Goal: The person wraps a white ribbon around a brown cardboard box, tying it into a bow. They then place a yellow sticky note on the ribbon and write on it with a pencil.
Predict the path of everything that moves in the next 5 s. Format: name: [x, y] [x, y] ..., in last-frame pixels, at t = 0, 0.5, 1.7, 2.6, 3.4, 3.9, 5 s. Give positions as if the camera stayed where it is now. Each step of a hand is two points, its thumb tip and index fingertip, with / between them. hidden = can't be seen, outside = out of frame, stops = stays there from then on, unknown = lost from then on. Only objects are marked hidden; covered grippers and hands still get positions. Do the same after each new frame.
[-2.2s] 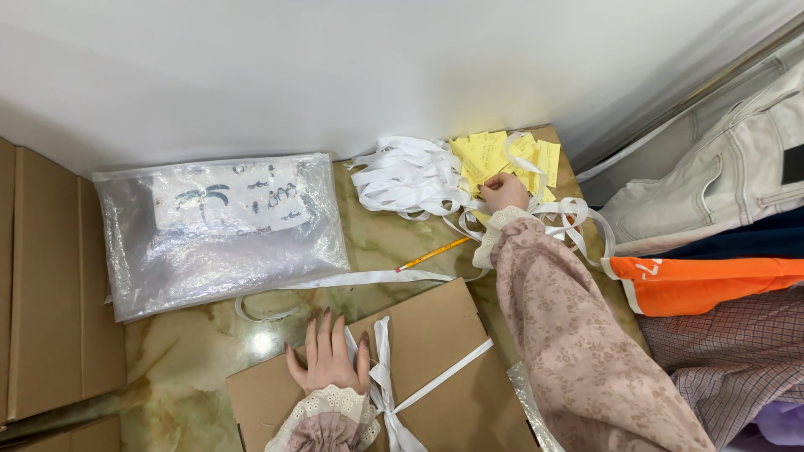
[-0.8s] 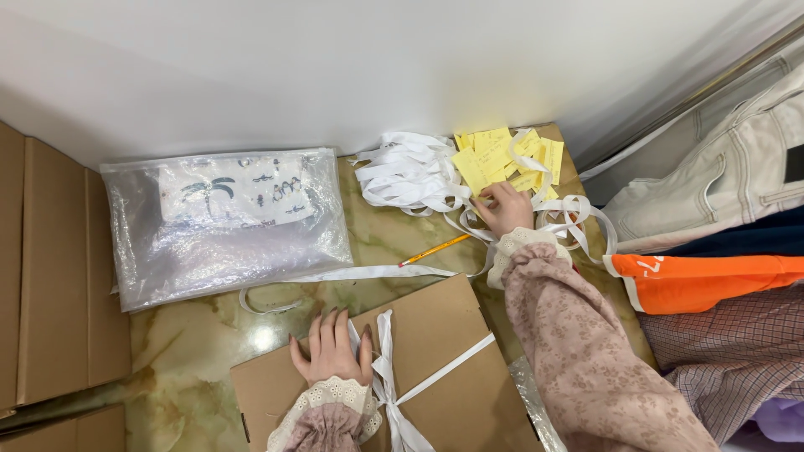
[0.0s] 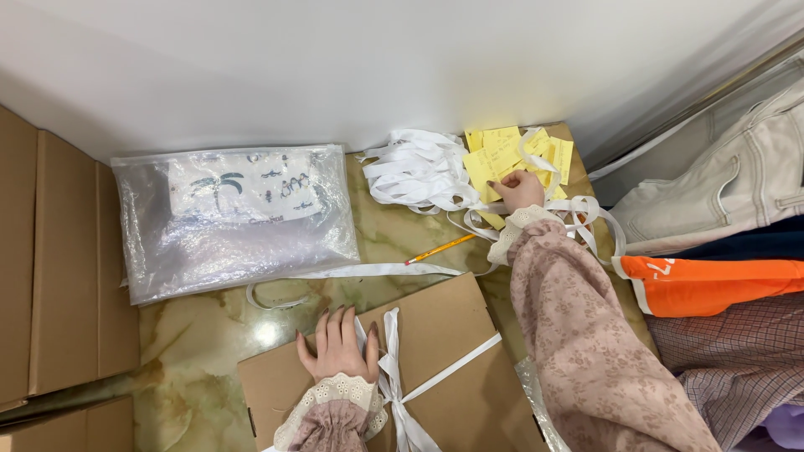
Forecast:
yellow sticky note: [484, 175] [507, 177] outside outside outside [449, 450] [481, 391]
left hand: [371, 326]/[351, 308] [367, 335]/[347, 312] outside outside outside outside outside/[455, 420]
right hand: [490, 183]/[502, 188] [518, 197]/[522, 205] [457, 416]/[446, 409] [446, 447]/[442, 437] [448, 432]/[452, 440] [433, 435]/[442, 432] [487, 373]/[493, 383]

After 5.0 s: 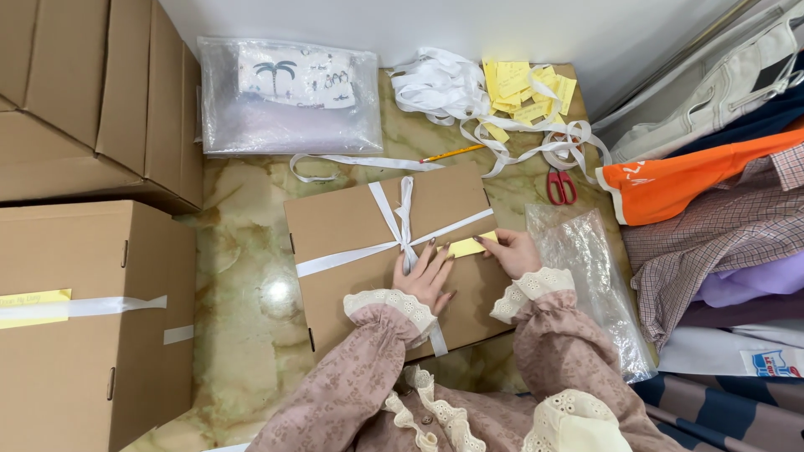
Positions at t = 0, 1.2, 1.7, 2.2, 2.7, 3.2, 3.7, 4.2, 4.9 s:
yellow sticky note: [472, 245] [468, 241] [471, 242] [472, 246] [465, 254] [460, 257] [455, 258] [451, 258] [448, 260]
yellow pencil: [454, 152] [445, 153] [451, 129] [528, 131] [490, 219] [499, 232] [511, 243] [500, 251] [493, 254]
right hand: [479, 241]/[483, 249] [463, 141]/[458, 146] [455, 136]/[455, 127] [528, 119]/[526, 124] [482, 206]/[471, 204] [478, 212]/[458, 216] [461, 226]/[458, 244] [450, 235]/[454, 252] [443, 240]/[452, 253]

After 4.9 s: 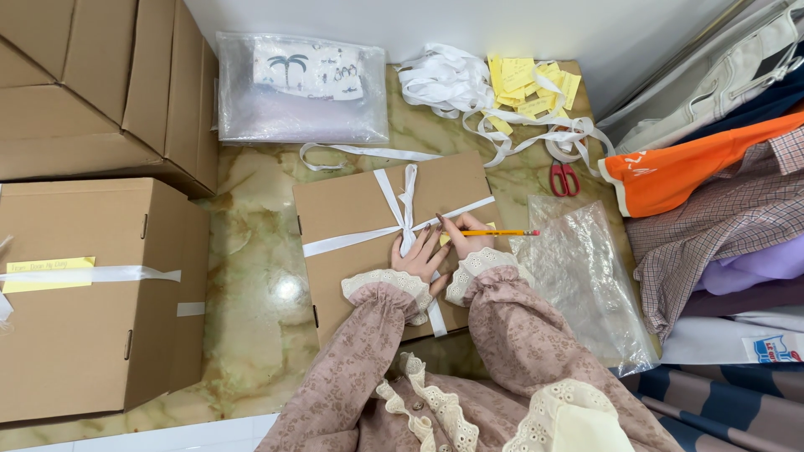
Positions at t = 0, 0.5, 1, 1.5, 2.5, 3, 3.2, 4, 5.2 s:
yellow pencil: [492, 232] [491, 230] [493, 231] [492, 234] [493, 233] [496, 233] [496, 232] [498, 231] [518, 223]
right hand: [444, 220]/[453, 234] [444, 221]/[453, 236] [444, 222]/[453, 235] [445, 221]/[453, 236] [447, 221]/[455, 236] [450, 220]/[457, 236] [451, 219]/[458, 236] [453, 217]/[461, 239] [469, 205]/[466, 216]

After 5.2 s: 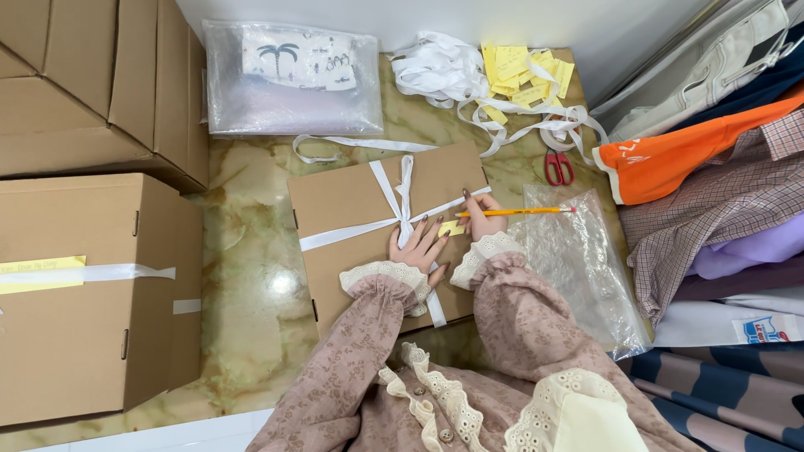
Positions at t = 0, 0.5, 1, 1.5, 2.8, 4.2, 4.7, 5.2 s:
yellow pencil: [515, 211] [505, 223] stops
right hand: [465, 194]/[463, 205] [455, 203]/[456, 203] [459, 199]/[454, 212] [455, 203]/[462, 221] [451, 207]/[461, 224] [451, 207]/[462, 227] [458, 204]/[466, 225] [459, 205]/[466, 225]

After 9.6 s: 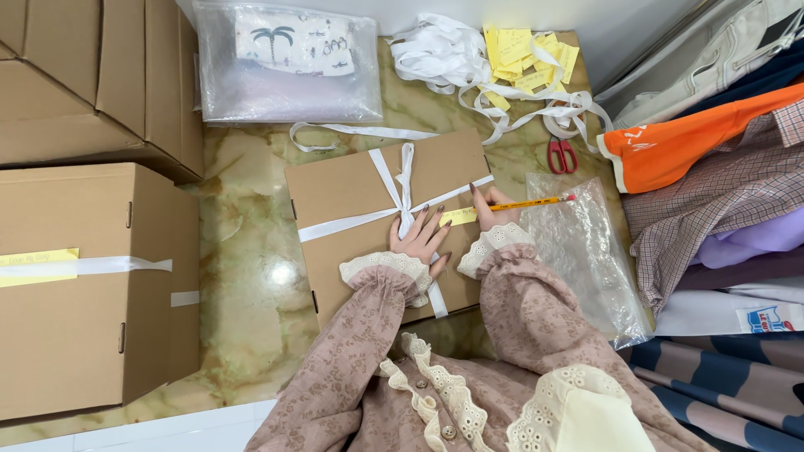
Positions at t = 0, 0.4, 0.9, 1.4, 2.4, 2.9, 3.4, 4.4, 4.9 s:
yellow pencil: [524, 203] [520, 204] [520, 204] [523, 205] [526, 201] [526, 203] [527, 203] [535, 212] [500, 215]
right hand: [472, 190]/[479, 208] [469, 190]/[479, 209] [472, 191]/[480, 209] [473, 189]/[481, 208] [480, 189]/[485, 208] [483, 189]/[487, 210] [486, 191]/[488, 212] [470, 188]/[475, 206] [446, 205]/[456, 219]

